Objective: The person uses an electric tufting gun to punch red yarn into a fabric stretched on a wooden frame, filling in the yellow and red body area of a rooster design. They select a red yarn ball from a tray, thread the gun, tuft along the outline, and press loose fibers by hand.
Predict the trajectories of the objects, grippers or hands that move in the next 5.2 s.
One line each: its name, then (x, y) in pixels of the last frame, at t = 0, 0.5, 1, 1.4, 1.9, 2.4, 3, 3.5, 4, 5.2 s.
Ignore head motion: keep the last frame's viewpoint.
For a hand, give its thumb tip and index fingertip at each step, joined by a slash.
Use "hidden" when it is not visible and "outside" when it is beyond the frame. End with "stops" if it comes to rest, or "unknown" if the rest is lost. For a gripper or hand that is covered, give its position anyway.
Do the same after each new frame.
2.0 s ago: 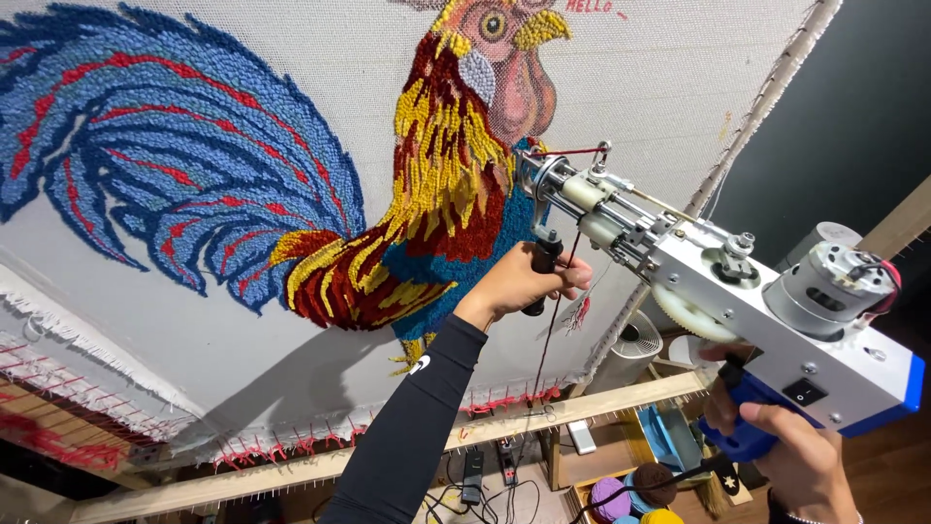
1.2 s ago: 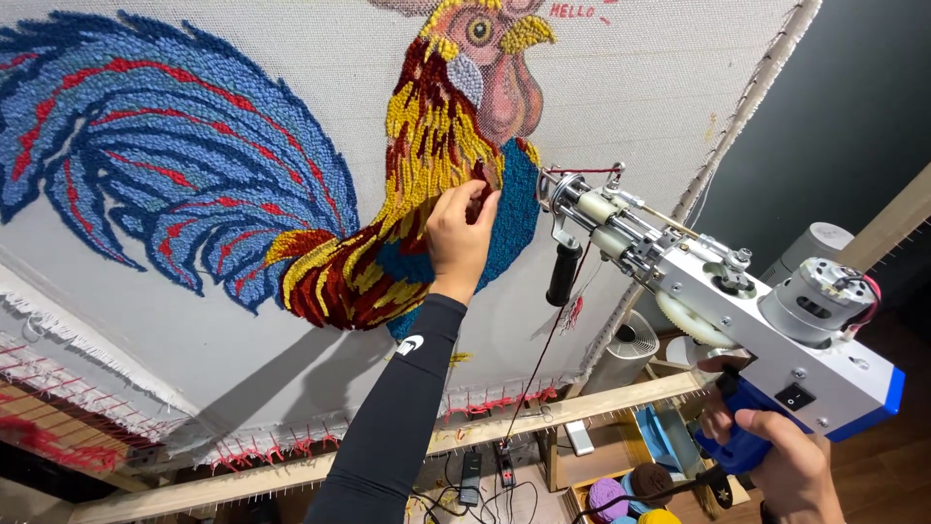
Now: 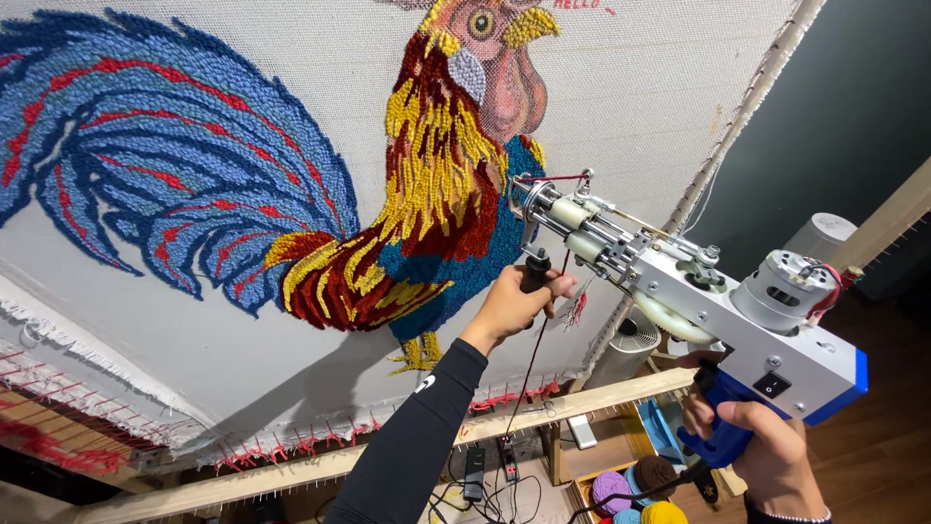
white and blue electric tufting gun: (698, 306) (683, 304) (681, 302) (684, 301) (680, 299) (661, 279) (628, 264) (632, 262) (670, 271) (728, 294)
left hand: (566, 283)/(571, 285) (557, 298)/(553, 302) (555, 297)/(553, 299) (560, 295)/(554, 300) (558, 293)/(553, 297) (554, 260)/(551, 253) (541, 234)/(539, 232) (541, 232)/(539, 231) (551, 247)/(550, 248) (517, 223)/(508, 222)
right hand: (731, 412)/(691, 361) (715, 410)/(678, 364) (713, 406)/(673, 361) (716, 407)/(676, 361) (714, 405)/(674, 358) (691, 378)/(667, 336) (642, 354)/(637, 346) (643, 355)/(631, 336) (690, 372)/(667, 332) (757, 409)/(710, 359)

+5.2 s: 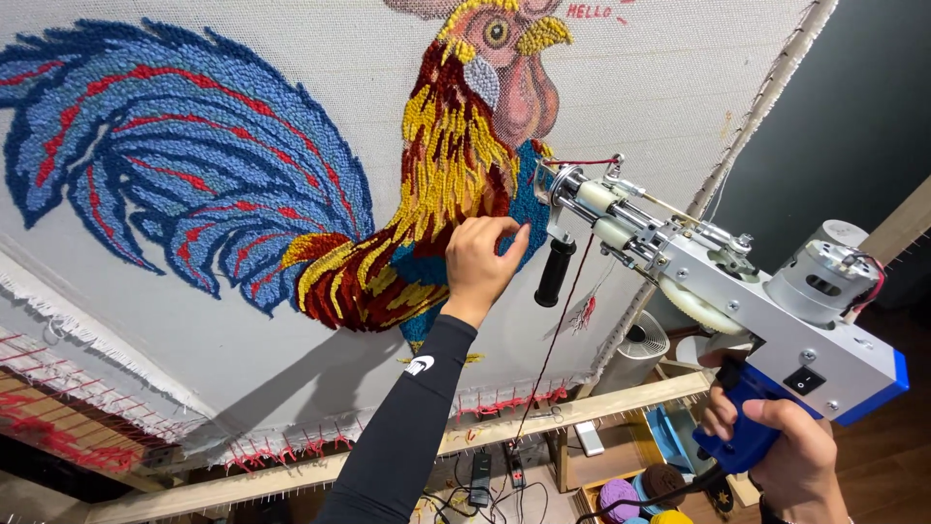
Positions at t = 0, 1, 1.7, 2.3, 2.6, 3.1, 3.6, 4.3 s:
white and blue electric tufting gun: (730, 297) (690, 298) (673, 285) (630, 265) (633, 266) (628, 262) (738, 270) (732, 286)
left hand: (521, 225)/(512, 223) (567, 286)/(563, 292) (572, 265)/(564, 271) (546, 233)/(548, 240) (548, 234)/(549, 241) (552, 225)/(549, 240) (603, 246)/(598, 259) (577, 259)/(581, 261)
right hand: (758, 411)/(712, 362) (724, 405)/(683, 358) (700, 384)/(676, 348) (639, 355)/(633, 344) (648, 361)/(646, 351) (662, 369)/(669, 338) (778, 395)/(745, 338) (766, 396)/(727, 344)

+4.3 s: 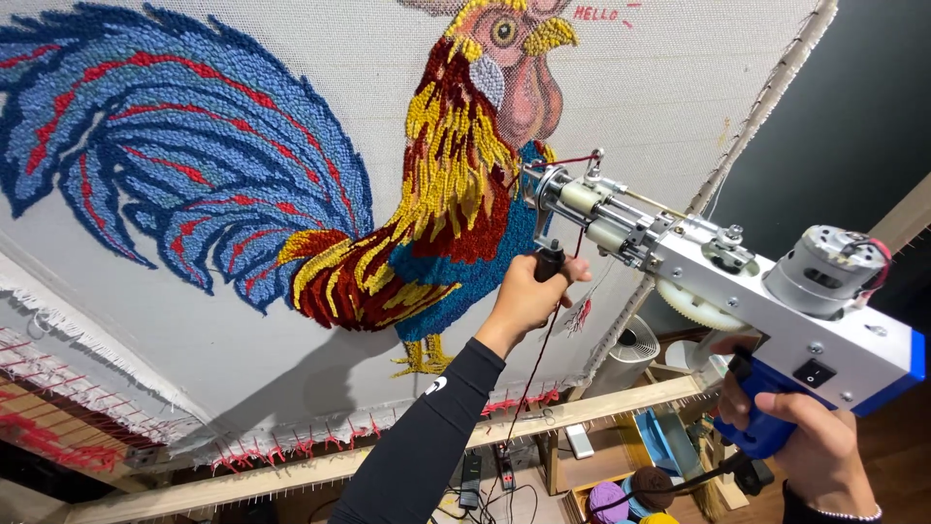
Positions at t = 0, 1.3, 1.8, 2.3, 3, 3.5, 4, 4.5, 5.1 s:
white and blue electric tufting gun: (735, 291) (641, 264) (634, 264) (631, 255) (771, 271) (579, 314) (501, 343) (524, 347) (520, 344)
left hand: (579, 262)/(583, 264) (557, 232)/(559, 242) (554, 228)/(553, 243) (554, 221)/(552, 238) (620, 248)/(603, 276) (473, 295)/(472, 293) (421, 309)/(420, 318) (434, 314)/(441, 319) (429, 313)/(434, 316)
right hand: (768, 402)/(728, 349) (662, 353)/(665, 325) (657, 357)/(660, 334) (661, 355)/(668, 333) (808, 381)/(755, 339) (719, 230)/(628, 228) (490, 223)/(504, 171) (493, 222)/(499, 171) (510, 221)/(513, 178)

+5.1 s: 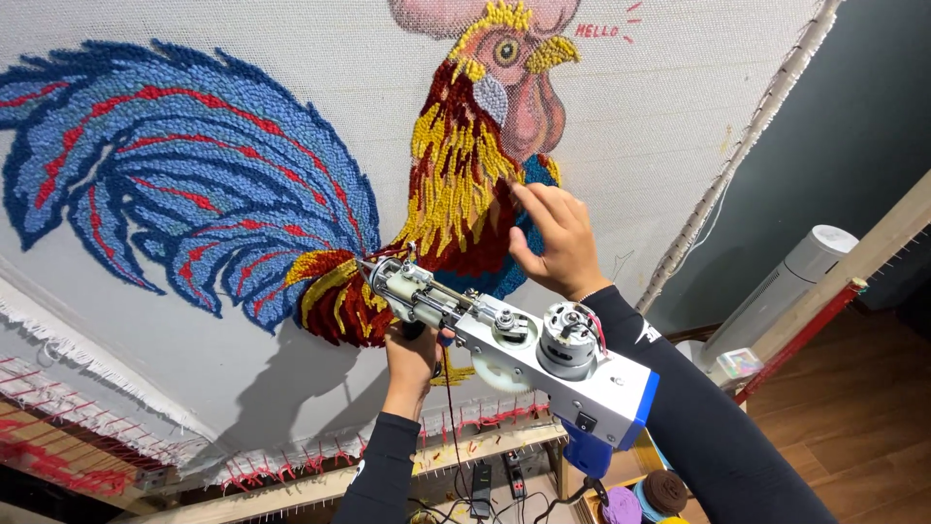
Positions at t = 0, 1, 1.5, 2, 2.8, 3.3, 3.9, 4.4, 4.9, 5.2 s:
white and blue electric tufting gun: (527, 354) (518, 366) (520, 365) (525, 369) (525, 367) (535, 355) (671, 326) (721, 332) (710, 325) (712, 324)
left hand: (435, 324)/(440, 327) (432, 328)/(431, 329) (433, 329)/(429, 325) (436, 328)/(436, 331) (434, 328)/(433, 333) (437, 322)/(427, 324) (541, 302)/(541, 296) (576, 307)/(574, 310) (564, 312)/(562, 317) (565, 304)/(572, 302)
right hand: (516, 233)/(518, 191) (507, 197)/(512, 203) (516, 215)/(524, 213) (509, 215)/(518, 216) (522, 218)/(523, 215) (582, 298)/(557, 308) (709, 395)/(685, 376) (760, 401)/(734, 376) (754, 397)/(733, 362) (755, 396)/(729, 362)

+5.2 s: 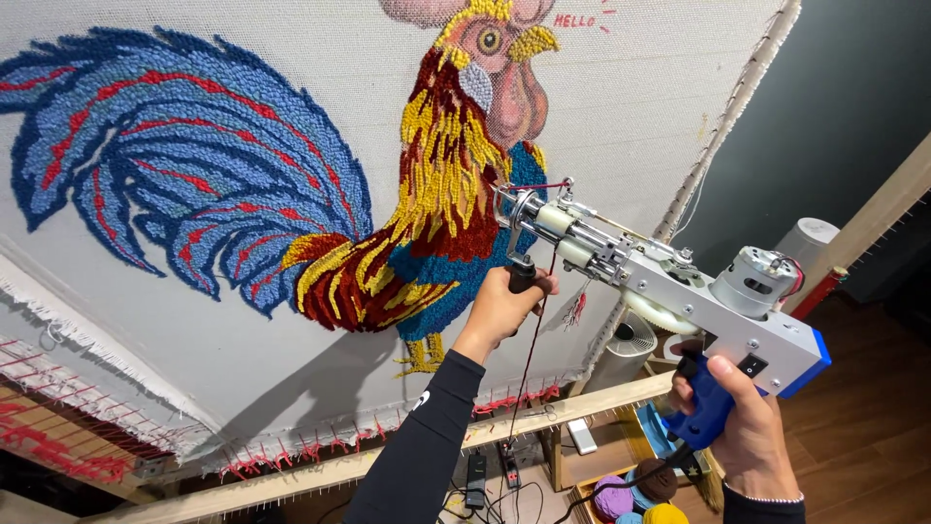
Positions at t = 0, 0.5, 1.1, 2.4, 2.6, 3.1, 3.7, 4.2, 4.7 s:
white and blue electric tufting gun: (681, 298) (682, 304) (664, 304) (663, 315) (662, 314) (655, 319) stops
right hand: (718, 362)/(698, 335) (709, 376)/(675, 357) (691, 380)/(661, 369) (683, 383)/(660, 373) (680, 383)/(664, 373) (675, 387)/(656, 374) (669, 390)/(642, 380) (668, 391)/(643, 382) (673, 391)/(651, 380)

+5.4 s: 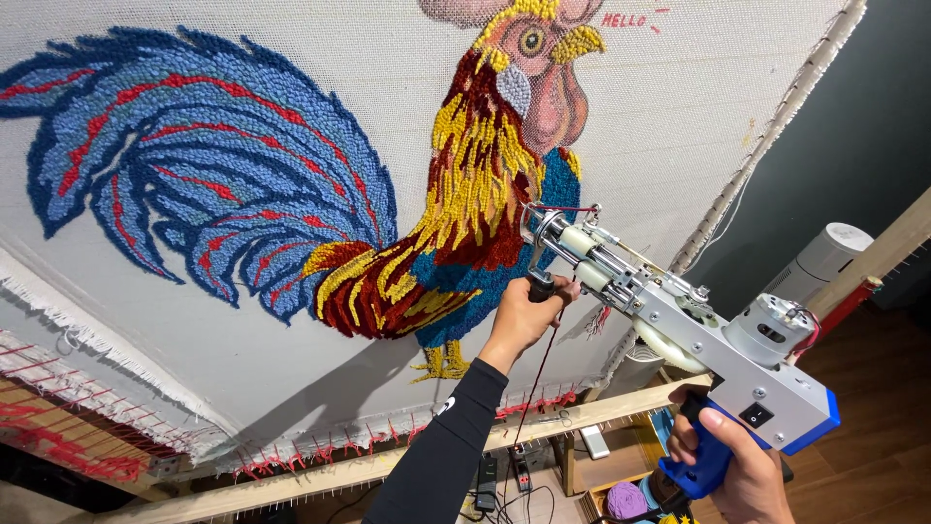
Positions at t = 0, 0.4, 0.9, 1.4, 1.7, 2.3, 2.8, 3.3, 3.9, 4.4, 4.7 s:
white and blue electric tufting gun: (689, 335) (692, 329) (697, 317) (693, 328) (694, 321) (694, 335) stops

